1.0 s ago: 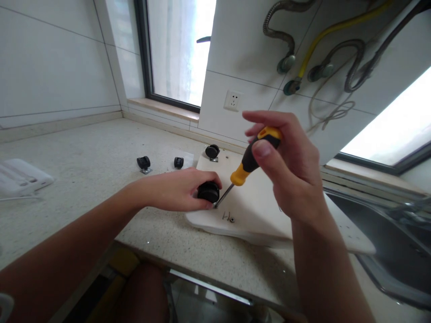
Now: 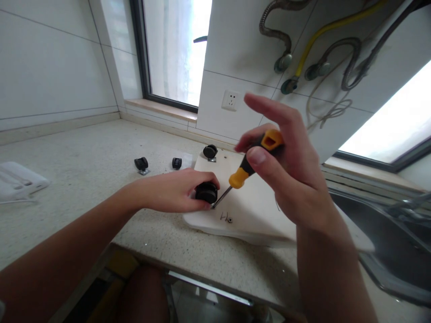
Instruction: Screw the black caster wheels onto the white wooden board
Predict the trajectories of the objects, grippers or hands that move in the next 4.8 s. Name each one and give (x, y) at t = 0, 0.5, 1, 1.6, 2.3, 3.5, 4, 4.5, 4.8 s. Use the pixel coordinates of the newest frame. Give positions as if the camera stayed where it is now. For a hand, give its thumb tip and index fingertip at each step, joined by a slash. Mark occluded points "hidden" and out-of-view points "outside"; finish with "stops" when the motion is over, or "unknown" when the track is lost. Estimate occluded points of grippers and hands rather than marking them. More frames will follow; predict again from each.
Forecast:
yellow and black screwdriver: (244, 170) (240, 169) (242, 170) (244, 173) (242, 172) (278, 160) (285, 160) (313, 145) (340, 133)
left hand: (211, 207)/(219, 193) (211, 206)/(220, 192) (211, 206)/(220, 193) (211, 206)/(220, 193) (210, 206)/(220, 193) (176, 181)/(175, 184) (179, 180)/(176, 182) (196, 155)/(193, 153) (214, 159)/(213, 153)
right hand: (252, 149)/(243, 110) (245, 162)/(237, 121) (234, 171)/(244, 123) (250, 147)/(243, 141) (242, 155)/(247, 126) (300, 112)/(305, 101) (319, 109)/(317, 101) (390, 94)/(363, 86) outside

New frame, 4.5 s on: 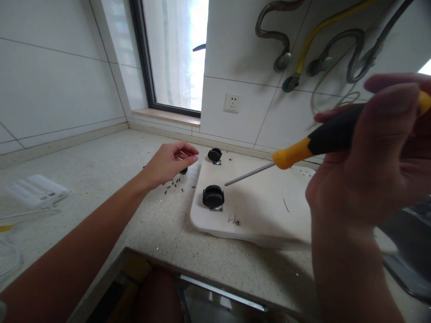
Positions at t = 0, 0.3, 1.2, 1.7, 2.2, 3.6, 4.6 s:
yellow and black screwdriver: (315, 144) (342, 130) (336, 131) (334, 136) (280, 154) (266, 162) (253, 158)
small black screw: hidden (220, 167) (214, 151) (221, 156) (240, 188) (241, 198) (234, 200)
left hand: (200, 160)/(198, 157) (218, 163)/(216, 157) (217, 158)/(212, 147) (222, 165)/(218, 138) (223, 202)/(223, 188) (218, 205)/(224, 193) (217, 207)/(224, 193)
right hand: (387, 90)/(359, 85) outside outside outside (294, 115)/(302, 116) (271, 125)/(274, 128) (259, 132)/(258, 115)

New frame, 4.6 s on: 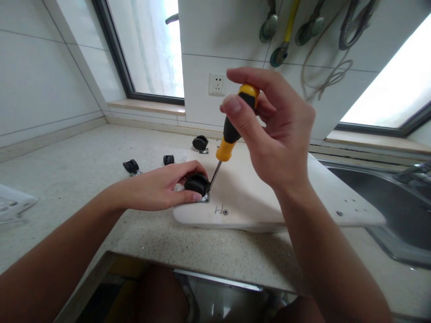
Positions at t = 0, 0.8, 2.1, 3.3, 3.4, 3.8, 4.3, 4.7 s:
yellow and black screwdriver: (230, 138) (225, 137) (228, 148) (236, 148) (231, 147) stops
small black screw: (209, 190) (208, 193) (215, 199) (217, 196) stops
right hand: (231, 102)/(229, 80) (230, 109)/(228, 79) (231, 107)/(212, 94) (225, 114)/(223, 99) (226, 115)/(217, 94) (229, 116)/(211, 95) (232, 124)/(216, 105) (231, 127)/(210, 91)

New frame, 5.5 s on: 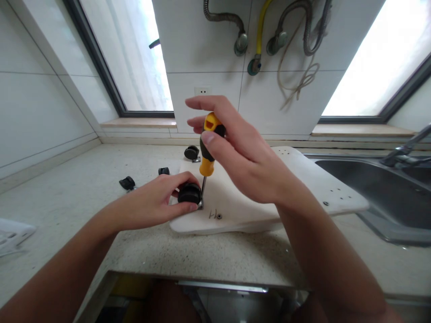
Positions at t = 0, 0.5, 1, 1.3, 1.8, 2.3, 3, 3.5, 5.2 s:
yellow and black screwdriver: (207, 158) (209, 163) (212, 164) (206, 158) (207, 158) (213, 158) (258, 117) (266, 116) hidden
left hand: (197, 206)/(201, 190) (198, 206)/(202, 190) (197, 205)/(201, 189) (198, 206)/(202, 190) (199, 206)/(203, 191) (199, 206)/(202, 190) (165, 190)/(167, 192) (168, 184)/(170, 186) (168, 146)/(163, 141)
right hand: (198, 137)/(183, 115) (197, 130)/(187, 134) (189, 133)/(187, 135) (199, 133)/(181, 107) (199, 128)/(187, 117) (192, 130)/(197, 125) (275, 44)/(274, 34) unknown

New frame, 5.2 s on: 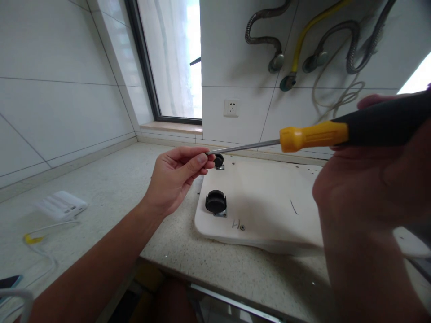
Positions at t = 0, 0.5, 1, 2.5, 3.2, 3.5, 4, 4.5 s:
yellow and black screwdriver: hidden hidden (303, 156) (230, 181) (227, 181) (223, 179) (222, 176) (217, 176)
small black screw: (208, 153) (212, 175) (217, 204) (199, 214) stops
left hand: (210, 155)/(206, 151) (212, 164)/(213, 142) (215, 204)/(232, 189) (212, 199)/(234, 195) (211, 199)/(235, 194) (211, 199)/(235, 194) (212, 199)/(234, 196) (215, 198)/(231, 195)

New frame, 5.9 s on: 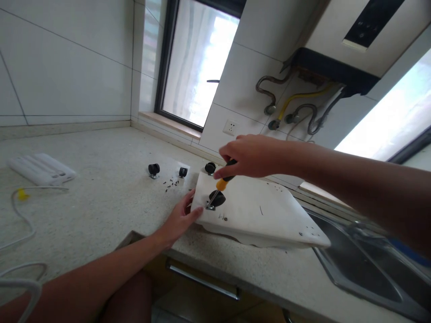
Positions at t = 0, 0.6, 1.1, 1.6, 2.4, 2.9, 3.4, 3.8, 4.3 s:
yellow and black screwdriver: (224, 180) (232, 175) (233, 176) (231, 175) (231, 176) (230, 175) (232, 179) stops
right hand: (217, 176)/(227, 165) (233, 179)/(236, 163) (225, 173)/(239, 168) (227, 177)/(233, 160) (222, 169)/(240, 165) (224, 179)/(235, 168) (221, 175)/(238, 169) (220, 166)/(238, 161) (224, 165)/(240, 160)

